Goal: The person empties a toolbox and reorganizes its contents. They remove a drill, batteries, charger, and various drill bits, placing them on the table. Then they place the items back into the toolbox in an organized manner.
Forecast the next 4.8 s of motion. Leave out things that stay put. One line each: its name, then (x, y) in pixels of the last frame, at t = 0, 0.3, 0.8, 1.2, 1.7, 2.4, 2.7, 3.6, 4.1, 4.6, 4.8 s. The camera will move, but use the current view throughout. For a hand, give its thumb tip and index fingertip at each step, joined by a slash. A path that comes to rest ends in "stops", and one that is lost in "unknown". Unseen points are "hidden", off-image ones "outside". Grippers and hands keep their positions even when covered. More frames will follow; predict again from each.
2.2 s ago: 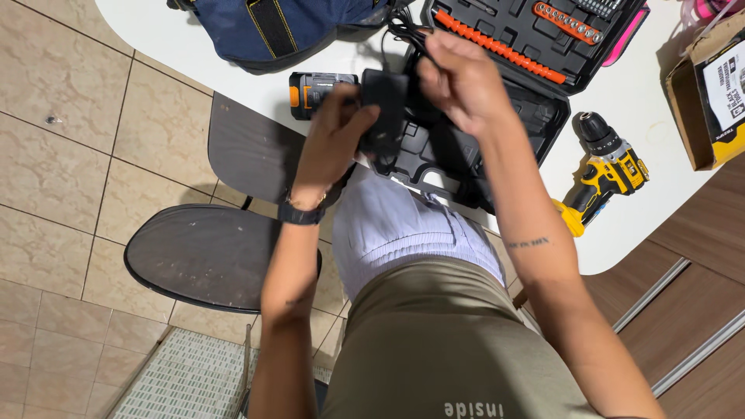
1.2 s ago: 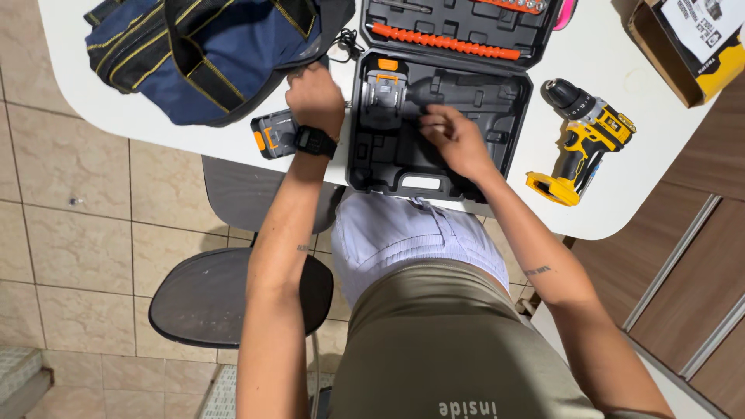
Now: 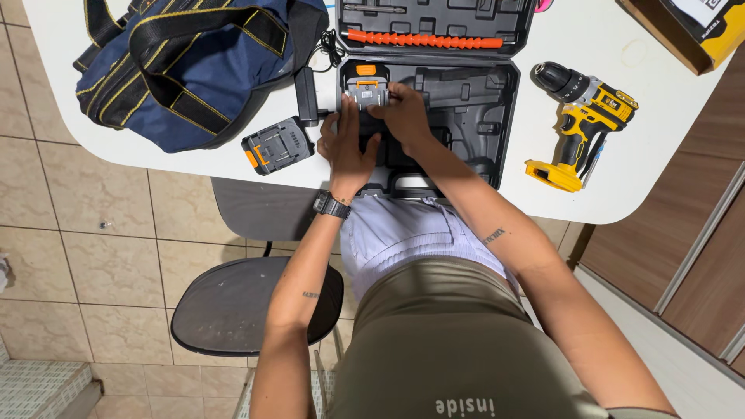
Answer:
black and orange battery pack: (367, 93) (375, 94) (442, 113) (622, 167) (635, 170) (623, 161) stops
orange flexible extension shaft: (424, 40) (424, 40) (424, 40) (424, 40) (424, 40) (424, 40) (424, 40) (437, 27) (479, 76) (598, 49) (657, 50)
left hand: (375, 140)/(349, 102) (381, 146)/(357, 100) (448, 175)/(435, 115) (529, 203)/(546, 144) (497, 205)/(497, 148) (489, 206)/(489, 161) (400, 111)/(406, 91) (383, 13)/(364, 19) (396, 37)/(381, 81) (492, 10)/(479, 4) (460, 53)/(455, 38)
right hand: (371, 110)/(375, 93) (372, 108)/(379, 98) (453, 125)/(457, 105) (628, 178)/(629, 164) (646, 171)/(643, 165) (652, 169)/(666, 168) (644, 131)/(660, 121) (490, 49)/(493, 37) (578, 82)/(564, 92) (648, 83)/(649, 69) (680, 78)/(692, 73)

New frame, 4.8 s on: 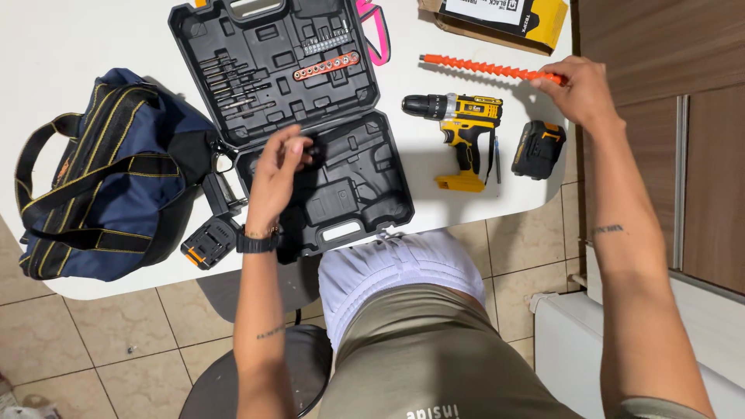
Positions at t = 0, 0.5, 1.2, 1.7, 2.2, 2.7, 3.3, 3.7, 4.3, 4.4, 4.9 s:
orange flexible extension shaft: (494, 69) (475, 69) (464, 81) (459, 84) (481, 80) stops
orange socket holder: (326, 66) (326, 66) (326, 66) (337, 58) (328, 63) (346, 46) (444, 68) (449, 58) stops
black strip of screwdriver bits: (326, 43) (326, 43) (326, 43) (326, 43) (326, 43) (326, 43) (326, 43) (326, 43) (345, 44) (346, 44) (351, 25)
left hand: (297, 146)/(298, 130) (315, 138)/(305, 128) (334, 58)/(332, 59) (331, 69)/(328, 56) (340, 66)/(337, 58) (348, 58)/(350, 47) (457, 71)/(458, 68) (423, 70)/(427, 66) (337, 45)/(337, 39) (338, 49)/(337, 43) (351, 44)/(345, 26)
right hand: (528, 83)/(540, 73) (507, 92)/(514, 79) (504, 93)/(504, 80) (498, 95)/(496, 79) (366, 91)/(389, 66) (353, 98)/(379, 84) (459, 217)/(466, 189) (447, 188)/(453, 163) (376, 92)/(389, 82) stops

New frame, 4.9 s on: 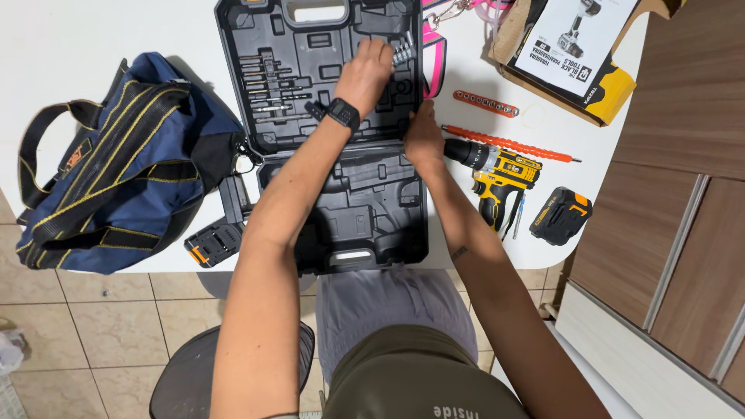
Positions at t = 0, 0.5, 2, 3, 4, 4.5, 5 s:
black strip of screwdriver bits: (396, 54) (479, 109) (486, 79) stops
blue and black tool bag: (128, 169) (128, 169) (128, 169) (128, 169) (121, 189) (100, 167) (92, 176)
left hand: (391, 70)/(388, 51) (461, 113)/(468, 97) (405, 168)/(416, 151) (307, 120)/(305, 121) (163, 145)/(174, 118) (69, 117)/(29, 79) (298, 112)/(297, 115)
right hand: (410, 114)/(423, 109) (487, 112)/(484, 105) (506, 82)/(515, 78) (389, 198)/(386, 179) (338, 176)/(334, 157) (342, 184)/(340, 166) (332, 150)/(348, 109)

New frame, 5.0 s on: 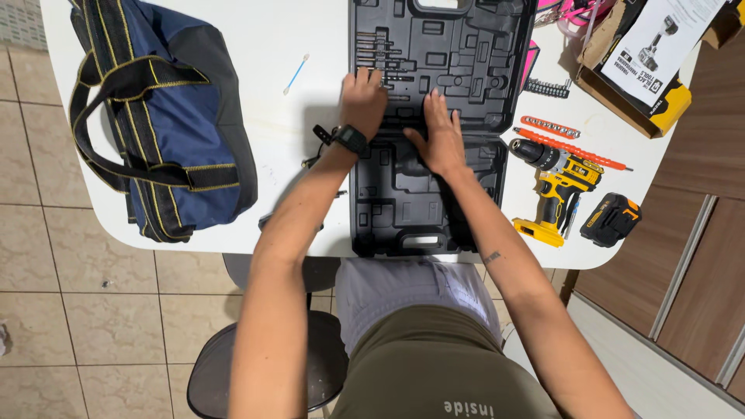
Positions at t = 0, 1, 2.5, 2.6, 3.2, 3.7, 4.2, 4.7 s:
long screwdriver bit: hidden hidden (385, 80) (362, 65) (302, 105) (308, 105) stops
metal drill bit: hidden hidden hidden hidden hidden (376, 80) (376, 74) (300, 92)
left hand: (382, 92)/(379, 95) (381, 93)/(380, 92) (369, 111)/(343, 97) (369, 112)/(344, 97) (370, 108)/(351, 99) (372, 112)/(346, 96) (373, 110)/(347, 95) (364, 111)/(353, 101)
right hand: (409, 134)/(432, 95) (405, 133)/(427, 99) (381, 78)/(384, 74) (365, 74)/(371, 68) (310, 103)/(304, 95) (384, 88)/(387, 83) (388, 83)/(389, 76) (311, 92)/(309, 90)

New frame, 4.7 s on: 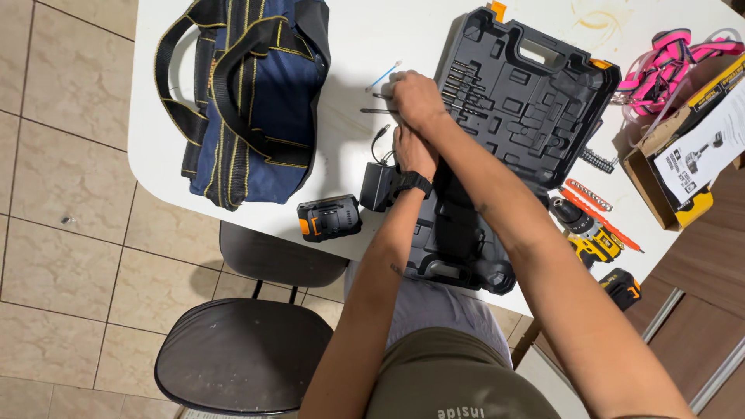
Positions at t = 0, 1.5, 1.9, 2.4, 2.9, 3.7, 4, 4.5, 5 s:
metal drill bit: hidden hidden (470, 86) (465, 85) (394, 85) (408, 89) stops
metal drill bit: hidden hidden hidden hidden hidden (467, 74) (475, 66) (403, 83) hidden
right hand: (395, 99)/(393, 97) (405, 94)/(405, 92) (469, 99)/(472, 96) (474, 101)/(469, 92) (412, 89)/(411, 85) (472, 90)/(471, 89) (480, 79)/(480, 75) (416, 83)/(416, 84) (476, 85)/(474, 85)

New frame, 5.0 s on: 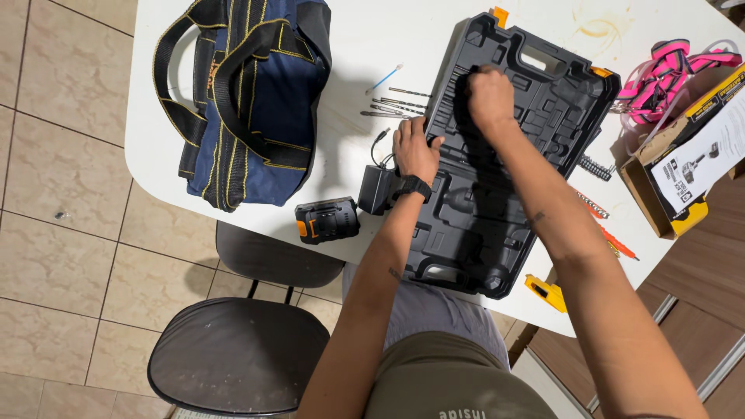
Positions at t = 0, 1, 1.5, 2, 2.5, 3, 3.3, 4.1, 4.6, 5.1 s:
metal drill bit: (473, 73) (412, 76) (412, 84) stops
thin metal drill bit: hidden hidden (479, 65) (472, 47) (418, 48) (416, 59) stops
thin metal drill bit: hidden hidden hidden hidden hidden hidden (480, 67) (421, 66) (422, 87) (422, 87)
left hand: (440, 136)/(422, 117) (439, 137)/(422, 119) (442, 134)/(423, 117) (442, 136)/(423, 118) (439, 135)/(422, 116) (442, 136)/(423, 116) (442, 136)/(423, 117) (439, 138)/(424, 119) (448, 140)/(430, 120) (536, 314)/(547, 272)
right hand: (475, 86)/(473, 86) (424, 70)/(425, 69) (479, 73)/(475, 73) (476, 57)/(480, 49) (436, 41)/(435, 37) (480, 55)/(479, 52) (482, 72)/(479, 73) (436, 64)/(435, 60) (519, 124)/(521, 131) (557, 287)/(500, 254)

